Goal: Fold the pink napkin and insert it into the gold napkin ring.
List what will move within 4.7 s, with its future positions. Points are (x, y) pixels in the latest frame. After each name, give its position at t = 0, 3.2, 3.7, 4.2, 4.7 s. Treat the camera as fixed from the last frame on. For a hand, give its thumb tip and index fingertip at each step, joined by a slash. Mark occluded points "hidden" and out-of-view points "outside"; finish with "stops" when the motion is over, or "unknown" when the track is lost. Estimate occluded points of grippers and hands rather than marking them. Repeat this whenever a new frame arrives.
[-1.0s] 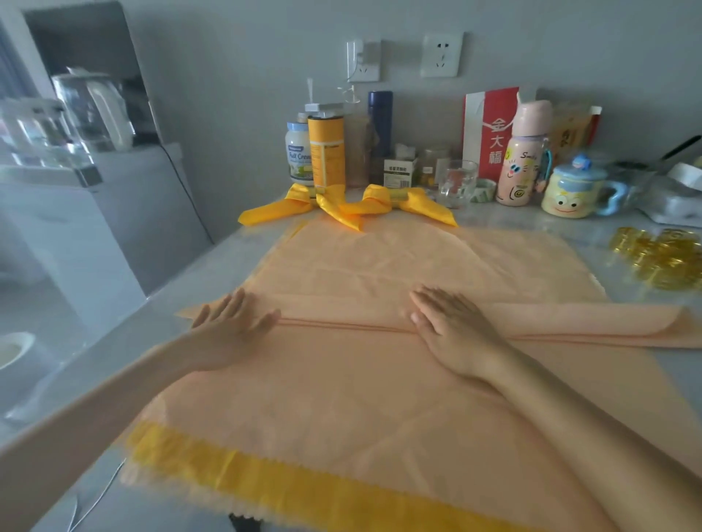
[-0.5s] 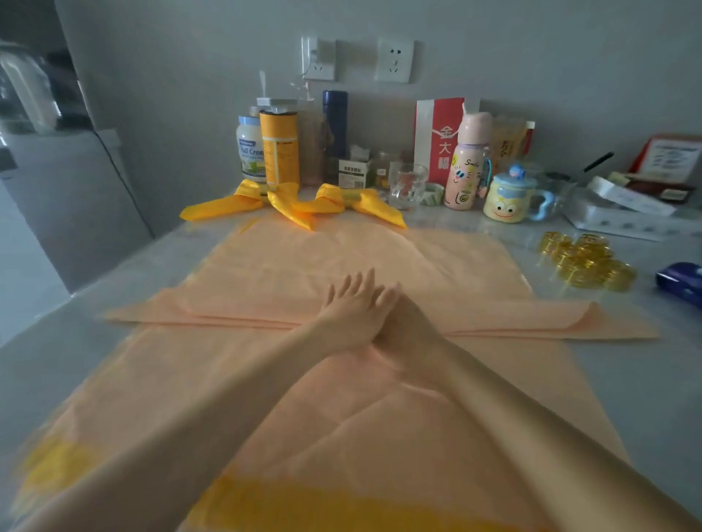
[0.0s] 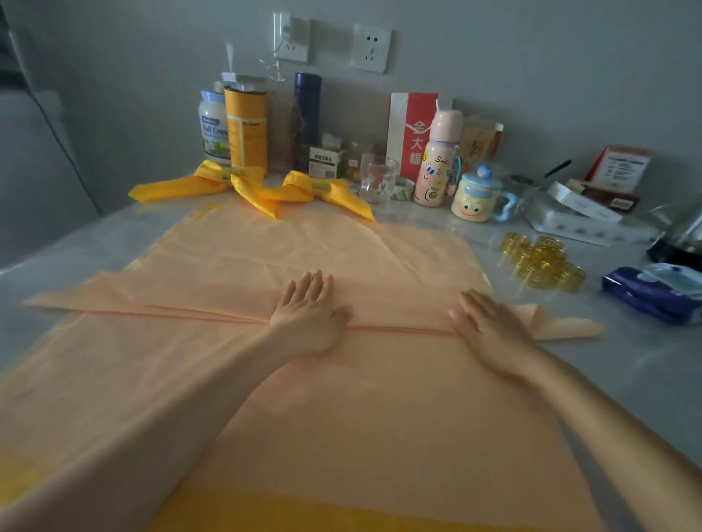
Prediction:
pink napkin: (351, 307) (329, 350) (317, 357) (324, 351) (320, 355)
right hand: (447, 313)/(456, 288) (329, 290)/(327, 317) (306, 342)/(317, 339) (321, 356)/(354, 365) (321, 357)/(361, 362)

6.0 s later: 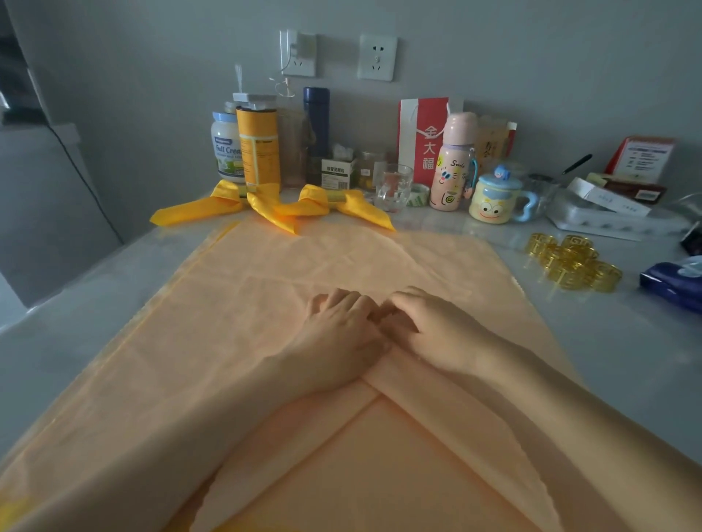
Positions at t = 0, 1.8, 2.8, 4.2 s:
pink napkin: (384, 362) (395, 353) (387, 345) (396, 345)
left hand: (390, 335)/(381, 311) (400, 340)/(388, 314) (376, 330)/(359, 283) (508, 416)/(515, 369)
right hand: (386, 323)/(375, 315) (390, 366)/(386, 349) (391, 345)/(411, 303) (574, 429)/(565, 420)

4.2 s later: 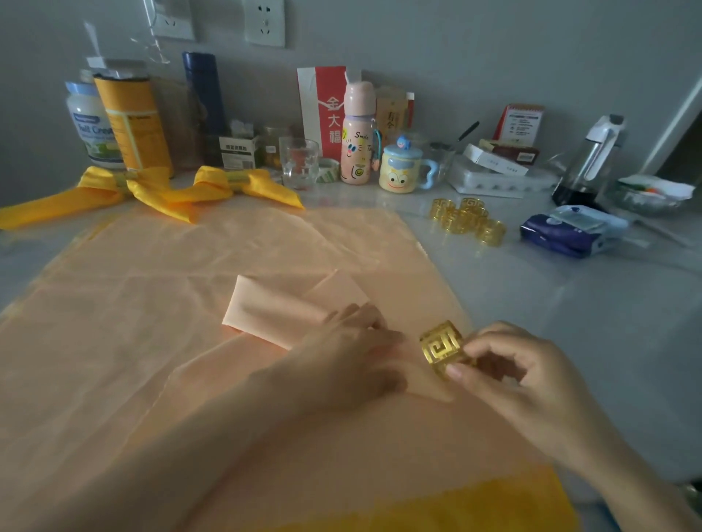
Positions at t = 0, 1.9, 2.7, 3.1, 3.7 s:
pink napkin: (302, 324) (293, 349) (302, 330) (307, 330) (286, 336)
gold napkin ring: (442, 344) (343, 330) (350, 324) (349, 332) (341, 321)
left hand: (410, 370)/(415, 326) (339, 352)/(353, 299) (322, 353)/(343, 302) (330, 330)/(338, 327) (352, 346)/(358, 293)
right hand: (452, 372)/(450, 364) (400, 369)/(407, 378) (363, 321)/(347, 320) (345, 326)/(343, 331) (347, 327)/(350, 339)

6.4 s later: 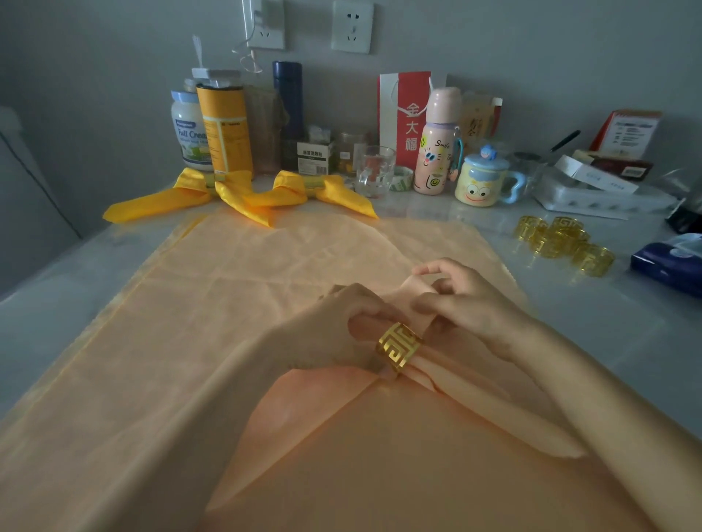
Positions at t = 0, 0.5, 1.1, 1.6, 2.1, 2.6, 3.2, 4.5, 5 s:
pink napkin: (384, 346) (391, 348) (393, 360) (396, 351) (389, 357) (381, 339) (388, 326) (400, 325) (392, 336)
gold napkin ring: (398, 346) (402, 343) (402, 346) (401, 337) (400, 332) (416, 323) (427, 314) (428, 316) (419, 321)
left hand: (401, 372)/(409, 314) (416, 380)/(413, 334) (410, 375)/(407, 364) (414, 360)/(407, 346) (397, 352)/(403, 330) (408, 293)/(397, 281) (384, 298)/(399, 278) (401, 296)/(402, 293) (403, 295)/(403, 294)
right hand: (408, 299)/(405, 272) (413, 297)/(395, 268) (388, 302)/(384, 275) (417, 294)/(417, 295) (377, 361)/(379, 309) (399, 342)/(403, 301) (408, 329)/(414, 284) (425, 306)/(427, 310) (413, 318)/(416, 333)

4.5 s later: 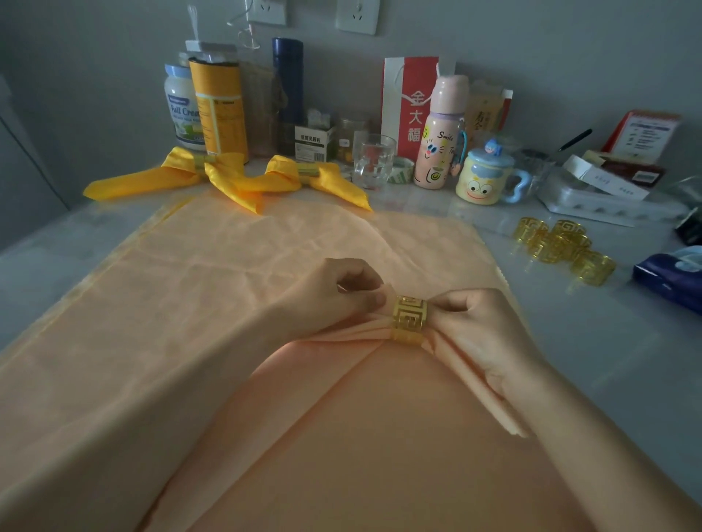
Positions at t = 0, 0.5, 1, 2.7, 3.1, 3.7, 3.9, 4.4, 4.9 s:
pink napkin: (378, 327) (370, 338) (365, 346) (348, 323) (350, 319) (341, 314) (330, 309) (353, 266) (351, 237)
gold napkin ring: (409, 319) (399, 324) (388, 319) hidden hidden (353, 311) (358, 305) (382, 259) (382, 237)
left hand: (383, 296)/(384, 293) (385, 295)/(385, 294) (396, 343)/(412, 300) unknown
right hand: (406, 308)/(408, 313) (394, 320)/(395, 336) (387, 319)/(394, 338) (377, 313)/(384, 313) (413, 324)/(421, 327) (394, 279)/(390, 261) (341, 329)/(342, 294) (358, 286)/(358, 241) (348, 257)/(364, 226)

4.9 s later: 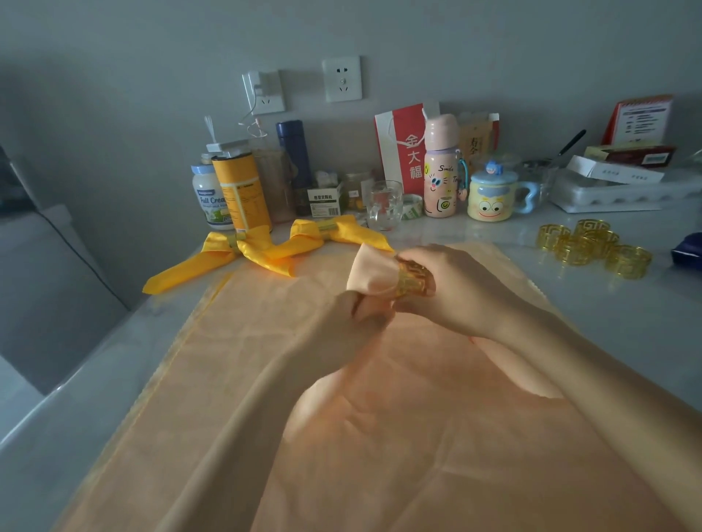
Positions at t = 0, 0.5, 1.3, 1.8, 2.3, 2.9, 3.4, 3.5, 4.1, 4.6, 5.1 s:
pink napkin: (384, 285) (392, 279) (376, 319) (403, 309) (383, 309) (295, 289) (132, 337) (146, 337) (140, 355) stops
gold napkin ring: (412, 280) (423, 272) (401, 307) (383, 306) (362, 309) (292, 286) (129, 333) (147, 333) (157, 343) stops
pink napkin: (378, 373) (378, 373) (378, 373) (378, 373) (378, 373) (378, 373) (378, 373) (378, 373) (378, 373) (399, 412) (490, 444)
left hand: (386, 308)/(383, 323) (390, 306)/(393, 318) (366, 281)/(364, 271) (392, 335)/(392, 279) (369, 332)/(373, 275) (300, 316)/(251, 256) (106, 368)/(103, 365) (121, 364)/(113, 359) (351, 399)/(343, 351) (458, 433)/(431, 377) (426, 427)/(411, 372)
right hand: (386, 304)/(393, 272) (395, 301)/(394, 263) (383, 342)/(373, 301) (425, 297)/(410, 274) (409, 263)/(409, 262) (325, 290)/(322, 280) (156, 331)/(178, 326) (162, 327)/(197, 324) (451, 340)/(464, 318) (548, 370)/(567, 368) (634, 342)/(680, 278)

